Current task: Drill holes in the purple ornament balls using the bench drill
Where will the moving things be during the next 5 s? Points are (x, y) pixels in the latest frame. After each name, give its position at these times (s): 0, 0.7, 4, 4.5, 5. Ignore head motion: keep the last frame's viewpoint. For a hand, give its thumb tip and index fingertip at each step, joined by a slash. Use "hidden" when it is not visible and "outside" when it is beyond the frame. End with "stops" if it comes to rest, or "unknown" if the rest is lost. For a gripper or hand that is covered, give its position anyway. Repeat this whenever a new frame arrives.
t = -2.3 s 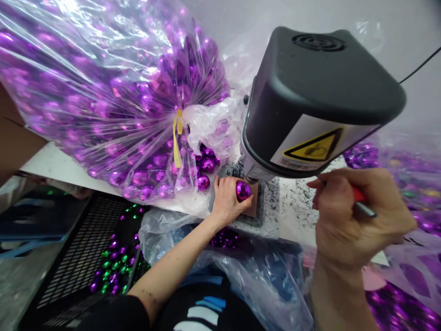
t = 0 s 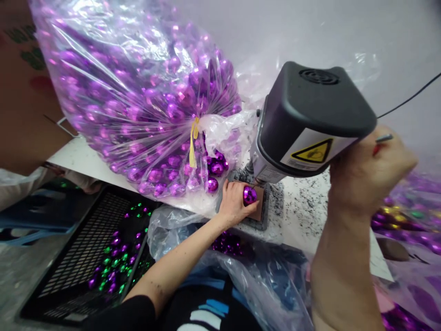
purple ornament ball: (249, 196) (224, 249) hidden hidden hidden
purple ornament ball: (212, 186) (212, 186) (234, 189) (239, 192) (249, 195)
left hand: (255, 201)/(251, 188) (227, 238)/(226, 235) (232, 183)/(237, 183) (245, 196)/(240, 183) (252, 202)/(251, 185)
right hand: (363, 119)/(351, 154) (359, 117)/(340, 148) (347, 112)/(341, 139) (348, 114)/(340, 140) unknown

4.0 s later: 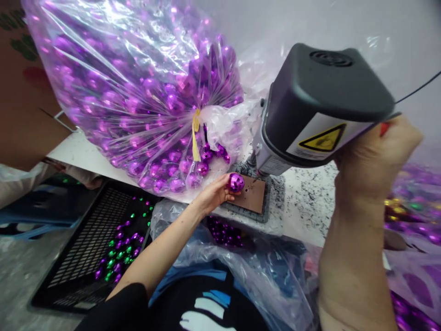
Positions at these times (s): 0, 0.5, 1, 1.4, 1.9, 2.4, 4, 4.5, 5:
drill feed lever with red grip: (385, 128) (382, 129) (385, 129) (388, 129) (348, 197) (329, 205) hidden (385, 124) (384, 122)
purple ornament ball: (236, 183) (241, 186) (251, 188) (251, 187) (251, 188) (251, 189) (222, 233) hidden hidden
purple ornament ball: (203, 169) (203, 169) (203, 169) (203, 169) (203, 169) (203, 169) (203, 169) (210, 163) (237, 185)
left hand: (234, 177)/(238, 176) (247, 189)/(242, 177) (253, 195)/(253, 179) (257, 194)/(251, 180) (256, 194)/(251, 182) (256, 193)/(251, 182) (233, 244)/(231, 213) (212, 170)/(214, 160) (244, 192)/(237, 177)

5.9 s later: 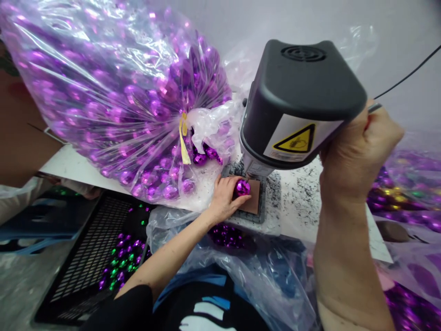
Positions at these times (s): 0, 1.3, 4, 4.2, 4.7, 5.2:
drill feed lever with red grip: (367, 114) (313, 207) (365, 112) (367, 111) (372, 112) (365, 158)
purple ornament ball: (200, 159) (200, 159) (233, 183) (238, 187) (244, 188) (244, 189)
left hand: (249, 195)/(243, 180) (251, 196)/(245, 181) (239, 190)/(232, 173) (243, 196)/(240, 176) (248, 197)/(247, 180) (251, 195)/(245, 181)
right hand: (351, 96)/(328, 130) (298, 196)/(293, 186) (364, 98)/(327, 131) (368, 97)/(333, 133) (368, 98)/(330, 128) (358, 138)/(325, 149)

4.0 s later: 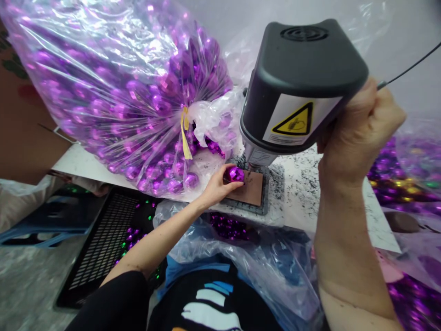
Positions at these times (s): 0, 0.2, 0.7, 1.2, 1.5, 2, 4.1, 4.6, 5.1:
drill feed lever with red grip: (372, 93) (375, 92) (379, 92) (371, 140) (321, 184) (318, 194) hidden hidden hidden
purple ornament ball: (236, 176) (242, 180) (247, 181) (248, 181) (247, 181) (248, 181) hidden hidden hidden
left hand: (243, 182)/(236, 166) (247, 188)/(243, 169) (252, 190)/(250, 173) (254, 188)/(248, 174) (255, 188)/(248, 176) (254, 188)/(248, 176) (201, 180)/(201, 169) (190, 179)/(198, 181) (203, 185)/(202, 178)
right hand: (371, 77)/(333, 116) (375, 75)/(338, 119) (374, 76)/(336, 113) (363, 119)/(330, 135) (314, 175)/(305, 169) (302, 182)/(295, 173) unknown

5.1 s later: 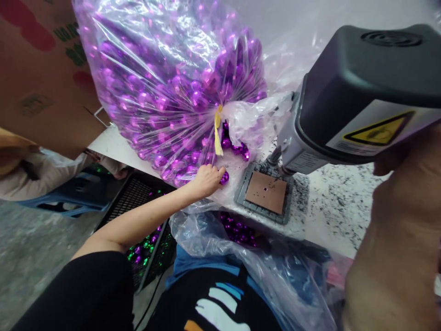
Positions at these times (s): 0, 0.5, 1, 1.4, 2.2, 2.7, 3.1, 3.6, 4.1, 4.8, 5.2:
drill feed lever with red grip: hidden outside outside outside outside outside outside outside (431, 184) (387, 202) (374, 208)
purple ornament ball: (223, 177) (252, 178) (256, 183) (262, 183) (266, 183) (264, 179) (265, 181) (270, 187) stops
left hand: (222, 183)/(222, 175) (253, 177)/(254, 168) (262, 185)/(258, 174) (268, 189)/(264, 176) (272, 190)/(271, 177) (268, 184)/(264, 172) (270, 188)/(267, 174) (278, 196)/(274, 180) (274, 194)/(272, 181) stops
right hand: outside/(398, 133) outside/(402, 134) outside/(398, 129) outside/(398, 127) outside/(402, 134) outside/(390, 119) outside/(394, 128) outside/(401, 132) (400, 157)/(378, 172) (356, 182)/(359, 187) (347, 187)/(344, 182)

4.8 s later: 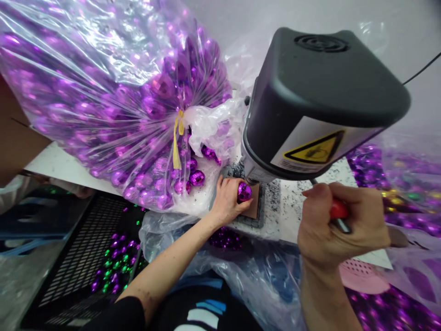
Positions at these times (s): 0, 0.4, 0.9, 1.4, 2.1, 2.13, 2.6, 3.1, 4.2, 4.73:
drill feed lever with red grip: (337, 210) (328, 215) (318, 218) (298, 212) (381, 130) (383, 130) (381, 130) (379, 130) (381, 127) (385, 130)
purple ornament ball: (244, 192) (243, 193) (242, 193) (243, 194) (241, 204) (241, 212) hidden hidden hidden hidden
purple ornament ball: (197, 179) (197, 179) (197, 179) (197, 179) (197, 179) (197, 179) (197, 176) (217, 188) (242, 190) (244, 192)
left hand: (249, 198)/(245, 187) (248, 198)/(244, 185) (247, 198)/(243, 184) (247, 198)/(243, 184) (250, 216)/(244, 196) (250, 223)/(245, 201) (208, 182)/(205, 179) (221, 194)/(216, 173) (243, 199)/(244, 181) (249, 196)/(243, 184)
right hand: (311, 189)/(313, 195) (304, 194)/(301, 189) (296, 196)/(295, 191) (285, 198)/(288, 190) (367, 92)/(346, 135) (368, 92)/(346, 136) (355, 91)/(348, 136) (364, 90)/(352, 131) (370, 94)/(346, 131) (376, 99)/(344, 133)

